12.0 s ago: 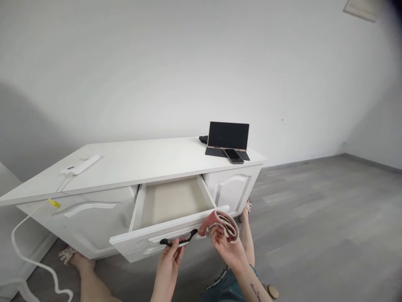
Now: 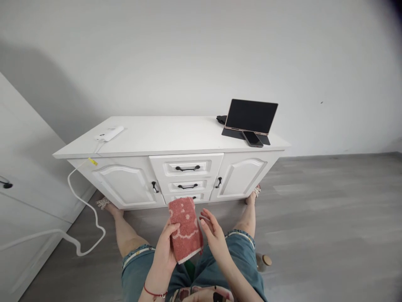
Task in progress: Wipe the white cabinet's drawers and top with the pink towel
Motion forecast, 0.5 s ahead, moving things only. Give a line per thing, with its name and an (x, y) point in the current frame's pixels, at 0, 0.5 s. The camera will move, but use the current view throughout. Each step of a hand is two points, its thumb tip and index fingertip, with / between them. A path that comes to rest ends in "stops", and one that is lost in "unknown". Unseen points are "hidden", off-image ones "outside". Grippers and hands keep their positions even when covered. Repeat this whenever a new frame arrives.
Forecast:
left hand: (179, 225)/(179, 215) (188, 229)/(182, 213)
right hand: (202, 220)/(203, 211) (199, 222)/(197, 218)

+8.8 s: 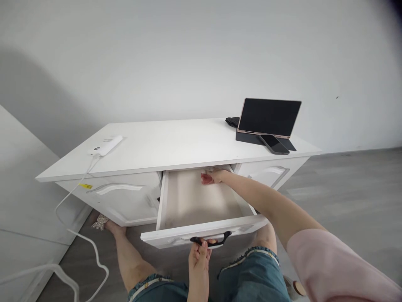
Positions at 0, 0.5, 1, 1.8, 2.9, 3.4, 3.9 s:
pink towel: hidden hidden (213, 203) (214, 222) (248, 229) (229, 241) (174, 250)
white drawer with black handle: (207, 232) (209, 235) (212, 239) stops
left hand: (205, 241)/(205, 245) (206, 243)/(207, 241) (207, 246)/(207, 243) (206, 246)/(206, 244) (195, 245)/(202, 248) (200, 259)/(201, 257) (152, 276)/(148, 280)

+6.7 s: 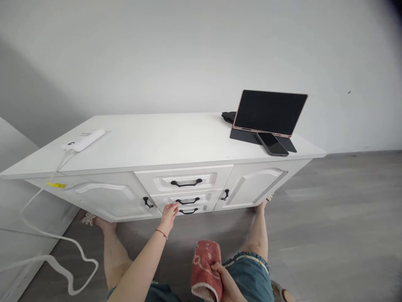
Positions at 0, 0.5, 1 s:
white drawer with black handle: (187, 200) (187, 199) (188, 219)
left hand: (180, 201)/(175, 204) (184, 200)/(181, 200) (184, 223)/(180, 226)

